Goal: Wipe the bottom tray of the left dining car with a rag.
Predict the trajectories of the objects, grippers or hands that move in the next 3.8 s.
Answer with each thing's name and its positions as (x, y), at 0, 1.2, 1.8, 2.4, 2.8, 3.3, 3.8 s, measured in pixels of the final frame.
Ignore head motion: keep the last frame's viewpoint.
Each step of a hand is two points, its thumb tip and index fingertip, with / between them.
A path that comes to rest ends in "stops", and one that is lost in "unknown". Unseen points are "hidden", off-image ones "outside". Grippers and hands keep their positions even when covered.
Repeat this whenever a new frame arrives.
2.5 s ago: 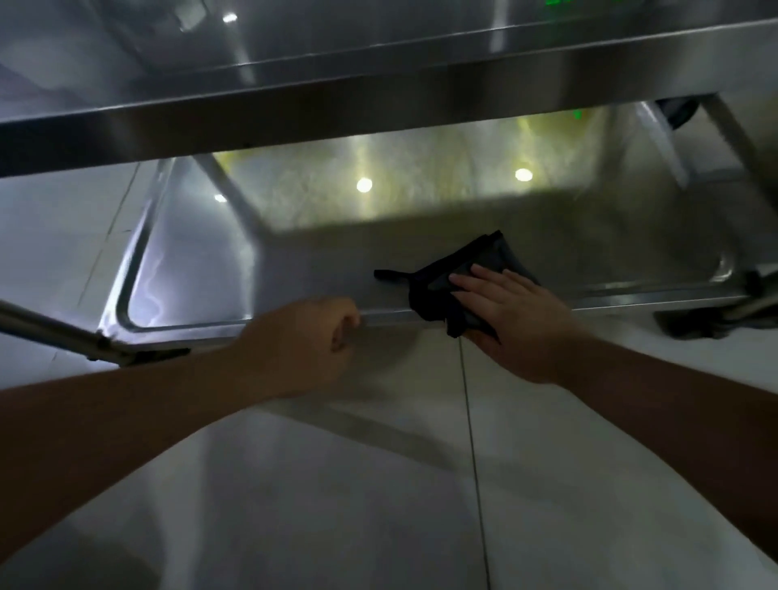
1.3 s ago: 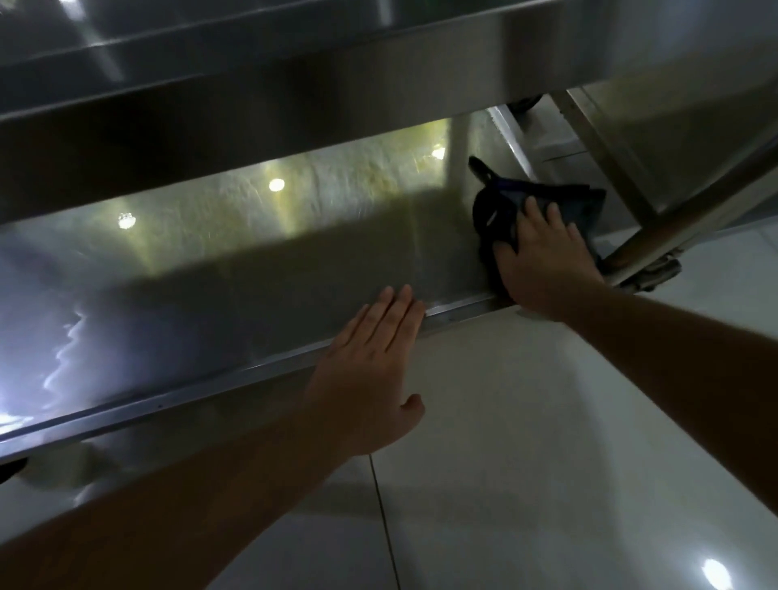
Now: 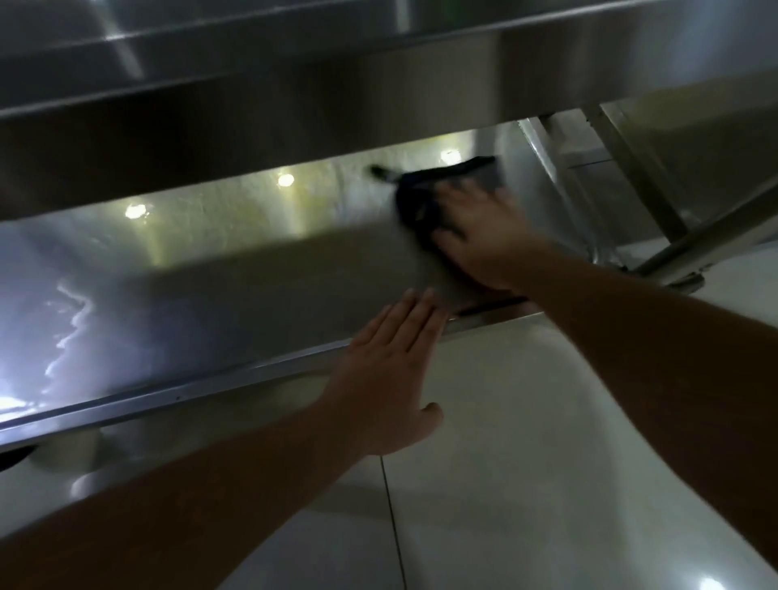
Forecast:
dark cleaning rag: (450, 204) (348, 207) (317, 213) (44, 274) (106, 241) (270, 249) (155, 334)
left hand: (444, 401)/(441, 299) (45, 361)/(17, 321) (5, 357)/outside outside outside (0, 358)/outside (4, 353)/outside
right hand: (438, 232)/(440, 189) (306, 218)/(342, 190) (275, 224)/(319, 197) (28, 318)/(36, 268) (52, 270)/(82, 228) (247, 275)/(267, 234) (136, 411)/(151, 329)

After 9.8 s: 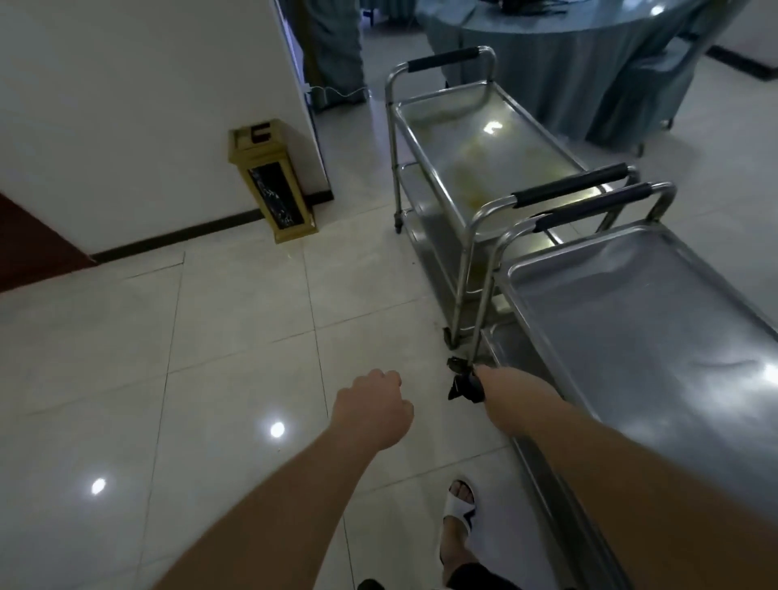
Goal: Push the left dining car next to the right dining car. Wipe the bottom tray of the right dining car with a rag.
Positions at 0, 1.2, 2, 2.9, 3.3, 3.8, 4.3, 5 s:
dark cleaning rag: (468, 383) (486, 388) (500, 428) (505, 385) (505, 360) (490, 367) (504, 358) (517, 350)
left hand: (405, 397)/(394, 381) (459, 324)/(467, 324) (474, 394)/(478, 389) (470, 380)/(476, 375) (463, 371)/(461, 366) (483, 350)/(480, 352) stops
right hand: (494, 404)/(480, 384) (483, 412)/(495, 401) (500, 447)/(506, 436) (504, 396)/(510, 387) (504, 372)/(512, 362) (476, 367)/(485, 359) (492, 358)/(505, 351) (503, 346)/(515, 340)

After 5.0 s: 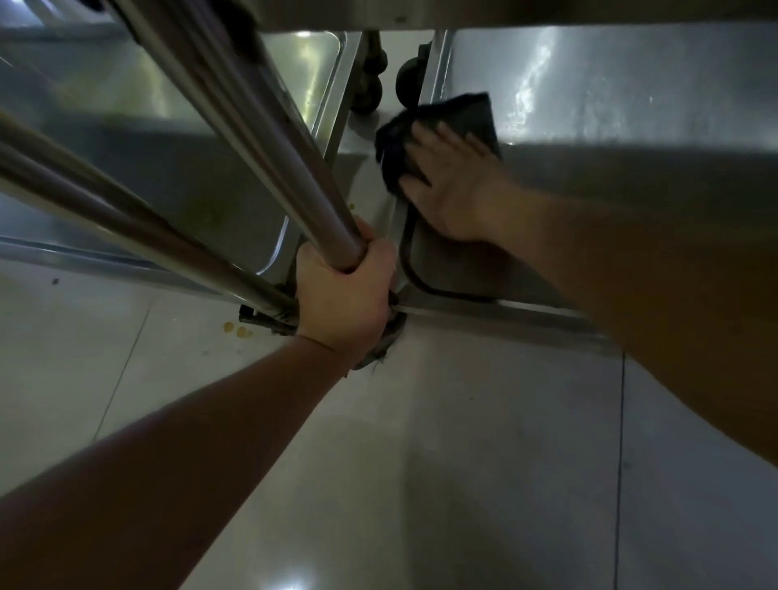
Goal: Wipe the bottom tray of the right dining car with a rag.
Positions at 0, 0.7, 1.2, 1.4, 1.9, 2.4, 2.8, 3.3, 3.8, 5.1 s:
dark cleaning rag: (438, 146) (546, 274) (774, 309) outside outside outside outside outside outside outside
left hand: (380, 248)/(373, 262) (382, 238)/(376, 243) (578, 376)/(562, 368) (704, 382)/(715, 360) outside outside outside outside outside (713, 413)/(708, 287)
right hand: (404, 178)/(403, 139) (532, 331)/(505, 277) (761, 369)/(721, 302) outside outside outside outside outside outside outside

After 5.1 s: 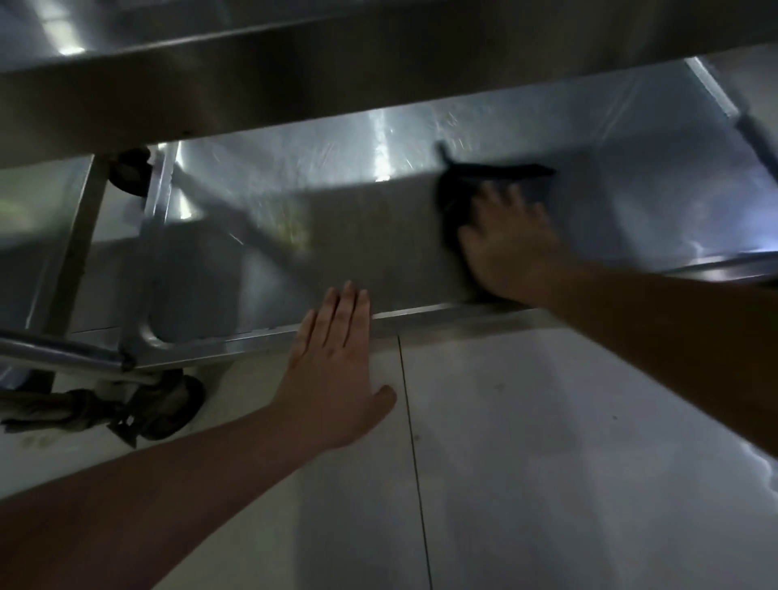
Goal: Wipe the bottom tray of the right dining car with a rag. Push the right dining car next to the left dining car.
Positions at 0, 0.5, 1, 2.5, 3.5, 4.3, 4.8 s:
dark cleaning rag: (489, 209) (566, 177) (308, 212) (239, 251) (453, 464) hidden hidden
left hand: (396, 378)/(360, 285) (387, 379)/(363, 286) (389, 384)/(363, 286) (211, 316)/(179, 278) (258, 441)/(254, 393) unknown
right hand: (463, 227)/(472, 196) (547, 187)/(562, 159) (296, 244)/(293, 210) (221, 292)/(227, 249) (487, 502)/(466, 470) unknown

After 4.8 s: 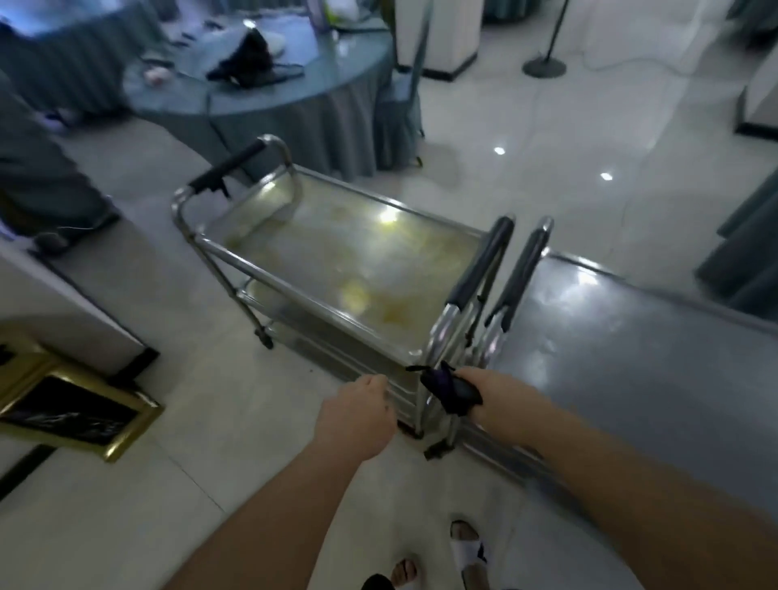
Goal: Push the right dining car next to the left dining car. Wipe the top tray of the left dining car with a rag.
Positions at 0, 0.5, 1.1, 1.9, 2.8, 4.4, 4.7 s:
dark cleaning rag: (450, 388) (355, 280) (156, 268) (125, 220) (212, 171) hidden (293, 171)
left hand: (389, 397)/(383, 378) (295, 312)/(277, 292) (115, 303)/(97, 289) (66, 238)/(57, 231) (174, 171)/(184, 167) (234, 159)/(248, 152) (239, 163)/(251, 156)
right hand: (467, 407)/(448, 387) (378, 286)/(356, 278) (170, 272)/(164, 265) (138, 221)/(130, 222) (213, 176)/(209, 175) unknown

